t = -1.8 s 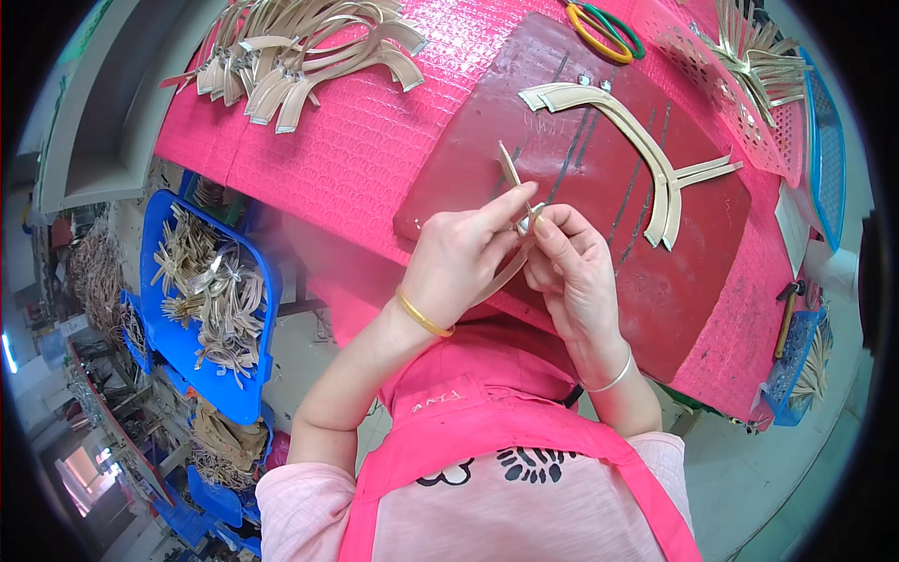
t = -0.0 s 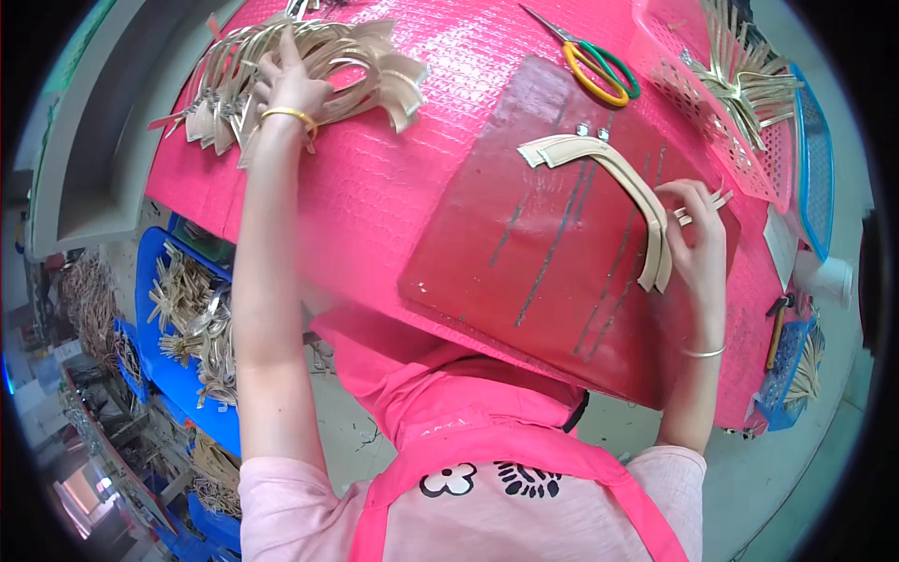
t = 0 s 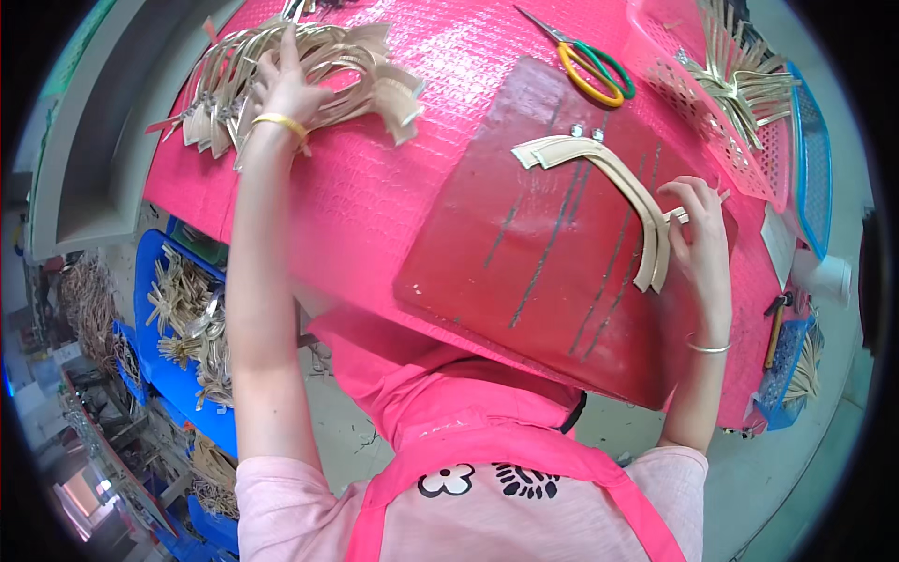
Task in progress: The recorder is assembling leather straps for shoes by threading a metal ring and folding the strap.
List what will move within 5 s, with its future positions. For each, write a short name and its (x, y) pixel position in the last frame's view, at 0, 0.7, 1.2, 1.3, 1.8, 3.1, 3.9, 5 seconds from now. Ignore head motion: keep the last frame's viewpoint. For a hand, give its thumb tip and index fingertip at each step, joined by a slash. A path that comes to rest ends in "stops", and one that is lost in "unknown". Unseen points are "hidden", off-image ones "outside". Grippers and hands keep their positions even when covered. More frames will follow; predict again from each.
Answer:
beige T-shaped leather strap: (344, 96) (350, 125) stops
beige T-shaped leather strap: (631, 190) (642, 262) (543, 300) (547, 283) (518, 301) (527, 281) (523, 293) (461, 285)
small metal buckle: (577, 131) hidden hidden hidden hidden (524, 249) (530, 308) (512, 284)
left hand: (324, 87)/(293, 29) (572, 202)/(581, 191) (502, 207)/(494, 216) (517, 205)/(512, 223) (510, 233)/(524, 217) (531, 257)/(552, 264) (522, 302)/(531, 344) (503, 295)/(527, 220)
right hand: (668, 220)/(663, 205) (691, 309)/(691, 291) (593, 350)/(589, 342) (558, 293)/(544, 289) (522, 239)/(503, 244) (544, 351)/(543, 345) (540, 269)/(540, 281) (546, 280)/(543, 263)

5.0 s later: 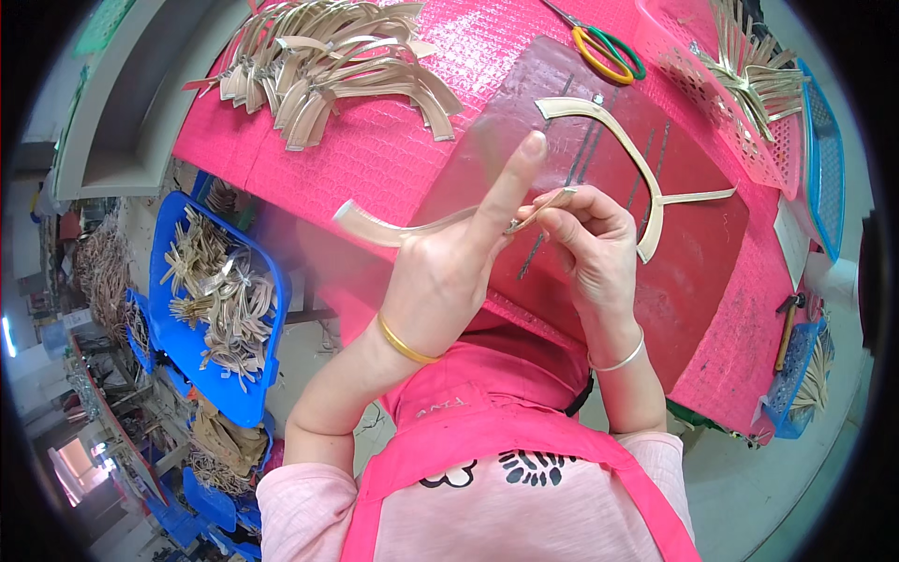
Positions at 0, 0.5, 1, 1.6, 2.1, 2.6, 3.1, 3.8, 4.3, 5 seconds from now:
beige T-shaped leather strap: (461, 219) (488, 229) (475, 212) (370, 90) (388, 106) stops
beige T-shaped leather strap: (639, 159) (639, 159) (639, 159) (639, 159) (639, 177) (560, 256) (560, 256) (550, 247) (562, 226) (555, 241)
small metal buckle: (511, 225) (492, 200) (499, 218) hidden hidden hidden hidden hidden hidden hidden
small metal buckle: (597, 98) (597, 98) (597, 98) (597, 98) (558, 132) (512, 173) hidden hidden hidden (564, 206)
left hand: (502, 233)/(518, 144) (487, 219)/(477, 208) (486, 223)/(487, 216) (343, 67)/(351, 24) (580, 131)/(618, 96) (518, 199)/(530, 186) (543, 194)/(542, 215) (533, 203)/(539, 208) (534, 187)/(530, 168) (556, 205)/(578, 214)
right hand: (544, 219)/(541, 203) (519, 203)/(527, 221) (472, 168)/(472, 173) (577, 140)/(573, 114) (684, 231)/(689, 219) (698, 402)/(688, 401) (562, 237)/(542, 245) (554, 233)/(536, 243) (568, 222)/(548, 239) (584, 256)/(578, 230)

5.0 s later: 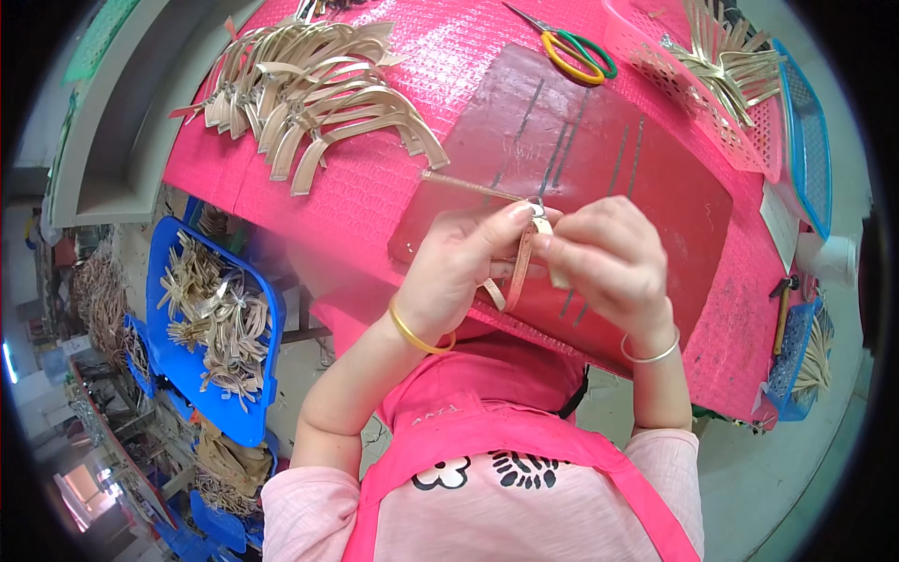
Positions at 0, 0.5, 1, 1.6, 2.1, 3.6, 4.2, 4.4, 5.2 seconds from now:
beige T-shaped leather strap: (525, 246) (519, 238) (519, 237) (478, 235) (490, 252) (431, 262) (323, 237) (296, 158) hidden
small metal buckle: (537, 211) (520, 212) (520, 226) (493, 229) (495, 240) (483, 268) hidden hidden hidden
bunch of gold leather straps: (309, 84) (309, 84) (309, 84) (309, 84) (309, 84) (309, 84) (309, 84) (309, 84) (271, 76)
left hand: (529, 210)/(554, 217) (514, 213)/(539, 221) (518, 233)/(542, 241) (482, 254)/(473, 208) (489, 255)/(491, 220) (474, 286)/(475, 274) (346, 242)/(326, 201) (344, 240)/(340, 202) (333, 55)/(338, 53)
right hand: (561, 259)/(551, 234) (548, 286)/(544, 272) (549, 288)/(551, 274) (540, 224)/(519, 224) (519, 237)/(533, 262) (453, 205)/(462, 215) (403, 212)/(391, 195) (374, 109)/(358, 95) (376, 120)/(354, 94)

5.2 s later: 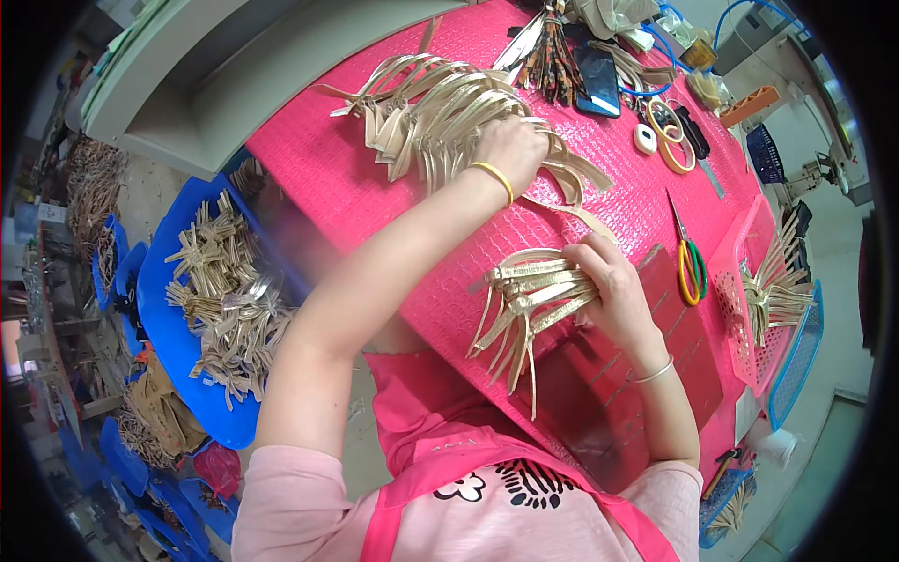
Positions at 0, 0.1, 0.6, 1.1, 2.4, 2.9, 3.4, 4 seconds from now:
bunch of gold leather straps: (457, 126) (463, 126) (478, 143) stops
translucent plastic tie strip: hidden hidden hidden (336, 89) (375, 181) (400, 288) (403, 285) (406, 301)
left hand: (529, 155)/(531, 153) (524, 155)/(523, 153) (512, 201)/(498, 195) (321, 71)/(326, 66) (355, 248)/(381, 252) (386, 276)/(405, 271) (404, 292)/(410, 286) (395, 298)/(399, 287)
right hand: (569, 286)/(570, 256) (571, 273)/(570, 244) (559, 214)/(551, 191) (563, 157)/(551, 130) (363, 195)/(360, 215) (412, 302)/(412, 312) (422, 296)/(419, 298) (416, 297)/(413, 302)

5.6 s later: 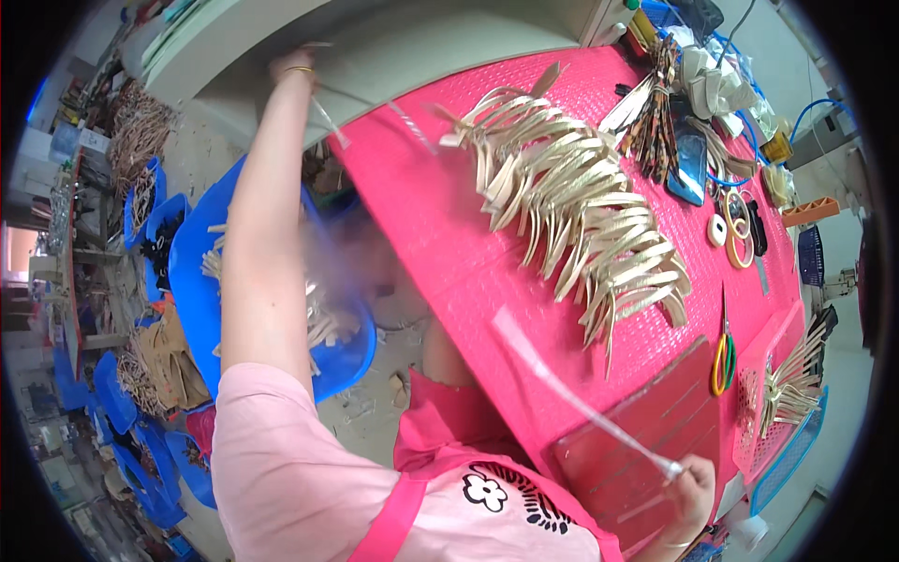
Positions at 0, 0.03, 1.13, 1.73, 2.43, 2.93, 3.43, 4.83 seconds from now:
bunch of gold leather straps: (569, 194) (569, 194) (569, 194) (579, 204) (567, 186) (576, 185) (573, 185) (549, 170)
translucent plastic tie strip: (590, 412) (585, 414) (463, 340) (472, 58) (485, 79) (430, 107) (507, 82) hidden
left hand: (308, 46)/(307, 47) (297, 42)/(291, 41) (370, 118)/(397, 134) (466, 64)/(448, 62) (477, 101)/(468, 96) (493, 95)/(499, 103) (516, 115)/(520, 117) (503, 125)/(503, 123)
right hand: (686, 459)/(678, 468) (681, 465)/(671, 473) (560, 412)/(554, 403) (635, 272)/(624, 251) (623, 230)/(608, 211) (622, 210)/(597, 194) (592, 179)/(574, 171) (552, 144)/(534, 146)

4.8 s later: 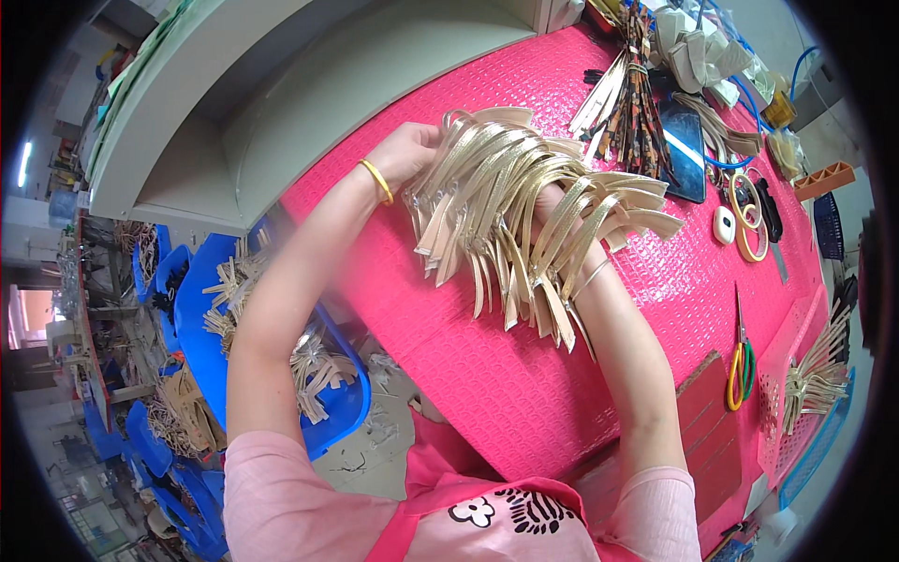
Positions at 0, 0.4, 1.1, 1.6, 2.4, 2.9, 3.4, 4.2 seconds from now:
bunch of gold leather straps: (520, 194) (525, 203) (529, 220) (529, 225) (527, 223) (538, 232) (524, 251) (507, 232)
translucent plastic tie strip: hidden (392, 143) (343, 163) (444, 174) (454, 176) (402, 176) (439, 111) (448, 171)
left hand: (458, 153)/(461, 148) (384, 129)/(360, 148) (269, 165)/(291, 158) (610, 257)/(610, 191) (557, 215)/(578, 182) (408, 166)/(394, 150) (441, 89)/(455, 107) (492, 178)/(515, 195)
right hand: (517, 165)/(499, 169) (516, 167)/(497, 169) (520, 171)/(498, 172) (532, 184)/(509, 182) (558, 239)/(537, 227) (626, 271)/(623, 266) (646, 268)/(650, 259) (540, 154)/(540, 128)

